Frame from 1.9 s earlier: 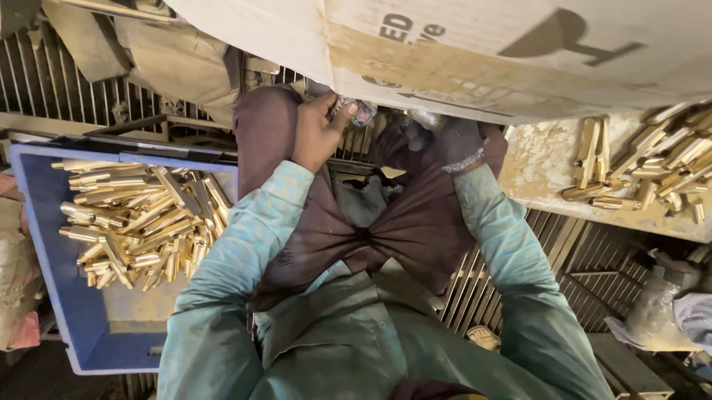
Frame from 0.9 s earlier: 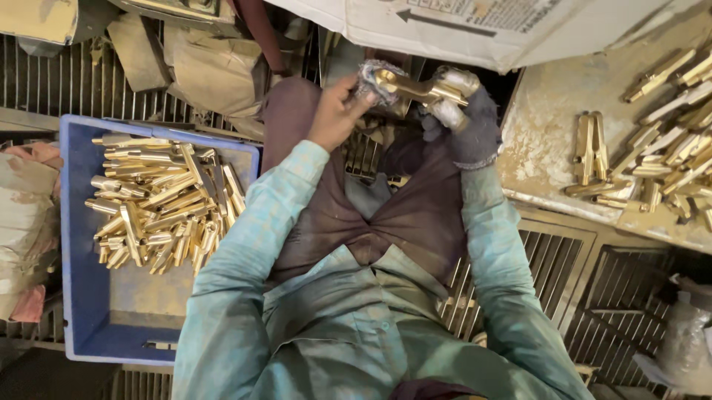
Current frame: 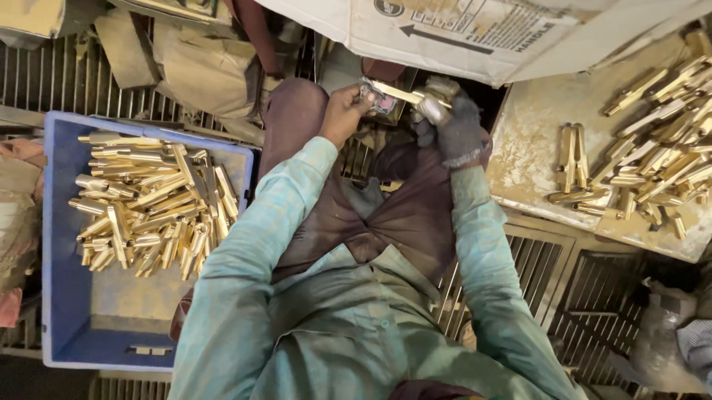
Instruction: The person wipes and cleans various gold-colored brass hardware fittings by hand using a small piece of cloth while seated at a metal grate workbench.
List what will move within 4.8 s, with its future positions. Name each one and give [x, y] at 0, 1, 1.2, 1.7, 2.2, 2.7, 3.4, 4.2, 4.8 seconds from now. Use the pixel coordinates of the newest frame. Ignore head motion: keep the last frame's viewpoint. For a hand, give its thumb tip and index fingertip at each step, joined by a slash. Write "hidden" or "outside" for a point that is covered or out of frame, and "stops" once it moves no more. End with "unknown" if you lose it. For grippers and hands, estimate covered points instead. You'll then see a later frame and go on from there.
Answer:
small patterned cloth: [378, 100] [128, 269] [162, 236] [262, 138] [418, 162] [411, 116] [396, 112] [406, 159] [415, 111]
brass lever handle: [567, 157] [567, 157] [568, 153] [571, 144] [449, 192] [414, 135] [402, 124] [433, 175] [418, 132]
left hand: [374, 96]/[377, 92] [111, 245]/[101, 230] [169, 189]/[157, 175] [255, 148]/[253, 142] [410, 171]/[416, 162] [402, 121]/[407, 111] [392, 108]/[396, 113] [419, 167]/[410, 149] [409, 119]/[413, 109]
right hand: [431, 113]/[438, 101] [493, 172]/[504, 158] [573, 169]/[592, 174] [558, 156]/[568, 150] [442, 224]/[456, 186] [394, 172]/[398, 152] [388, 143]/[385, 145] [406, 211]/[434, 165] [397, 160]/[404, 138]

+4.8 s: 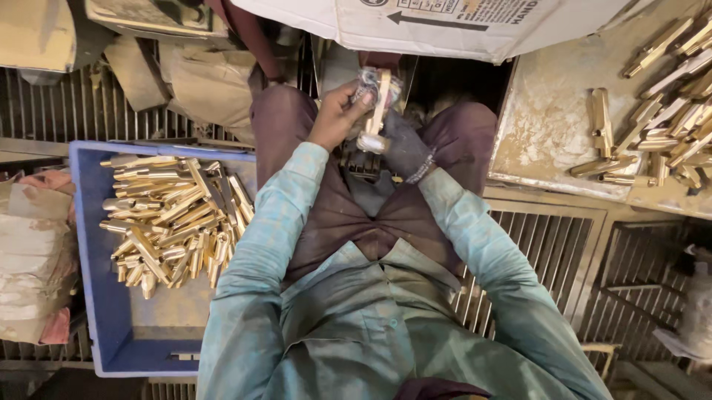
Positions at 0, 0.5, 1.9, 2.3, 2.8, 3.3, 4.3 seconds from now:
small patterned cloth: [376, 88] [362, 88] [338, 55] [341, 70] [345, 90] [350, 110] [358, 82]
brass lever handle: [379, 108] [361, 86] [382, 86] [376, 63] [375, 70] [401, 122] [389, 71]
left hand: [370, 96]/[376, 86] [358, 85]/[365, 88] [343, 72]/[343, 57] [341, 54]/[337, 52] [344, 51]/[343, 45] [353, 130]/[344, 96] [356, 74]/[359, 77]
right hand: [364, 140]/[370, 117] [353, 111]/[346, 108] [390, 113]/[378, 93] [377, 78]/[369, 79] [380, 86]/[374, 85] [425, 139]/[432, 102] [415, 95]/[423, 90]

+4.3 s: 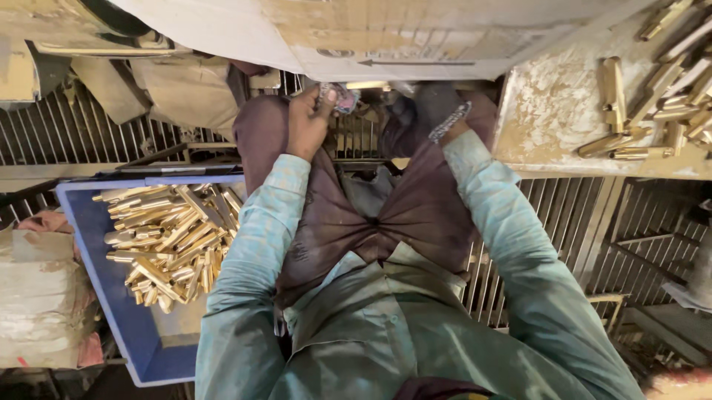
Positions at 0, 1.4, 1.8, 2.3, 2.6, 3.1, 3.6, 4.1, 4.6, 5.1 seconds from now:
small patterned cloth: [338, 99] [324, 99] [329, 103] [329, 102] [327, 104] [332, 100] [335, 101] [345, 105] [345, 102] [342, 92]
brass lever handle: [369, 86] hidden [364, 84] [382, 96] [365, 91] [368, 91] [372, 91] [395, 108] [374, 90] [377, 93]
left hand: [335, 92]/[339, 91] [319, 92]/[320, 87] [330, 100]/[330, 95] [332, 122]/[324, 96] [327, 102]/[328, 95] [329, 97]/[326, 93] [335, 99]/[338, 92] [341, 123]/[339, 99] [340, 99]/[347, 91] [343, 98]/[337, 83]
right hand: [404, 97]/[411, 89] [412, 95]/[413, 82] [403, 90]/[399, 86] [400, 118]/[413, 85] [400, 93]/[400, 82] [404, 96]/[408, 82] [402, 103]/[407, 81] [419, 129]/[421, 99] [419, 101]/[414, 92] [409, 113]/[400, 92]

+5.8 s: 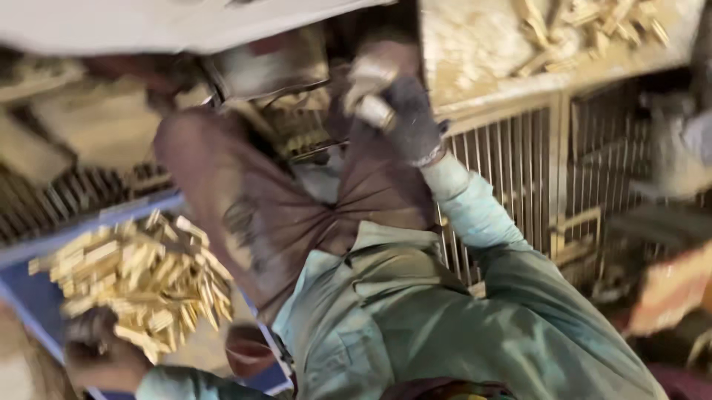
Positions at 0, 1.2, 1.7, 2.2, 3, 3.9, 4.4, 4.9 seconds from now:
small patterned cloth: [91, 329] [273, 135] [248, 82] [265, 74] [263, 85] [271, 73] [268, 63] [251, 79]
brass lever handle: [534, 22] [364, 120] [279, 101] [271, 88] [276, 99] [282, 91] [269, 72] [274, 62]
left hand: [124, 290]/[114, 294] [271, 136]/[277, 130] [251, 102]/[244, 93] [260, 73]/[266, 68] [264, 87]/[273, 79] [266, 83]/[262, 64] [264, 63]/[271, 61] [250, 61]/[261, 58]
right hand: [370, 104]/[370, 71] [415, 130]/[408, 97] [302, 140]/[284, 117] [270, 125]/[269, 112] [275, 112]/[259, 116] [281, 132]/[271, 103] [267, 109]/[262, 101] [267, 52]/[263, 70]

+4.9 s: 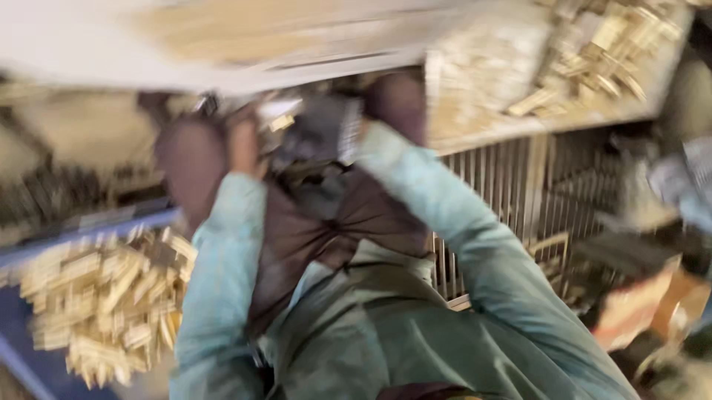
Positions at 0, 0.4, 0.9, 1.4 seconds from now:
small patterned cloth: [257, 133] [240, 153] [205, 112] hidden
brass lever handle: [280, 117] [278, 159] [261, 126] [272, 103]
left hand: [256, 105]/[266, 102] [246, 153]/[245, 140] [213, 135]/[208, 119] [218, 90]/[196, 75]
right hand: [273, 110]/[269, 122] [337, 162]/[329, 144] [300, 157]/[278, 119] [276, 108]/[272, 112]

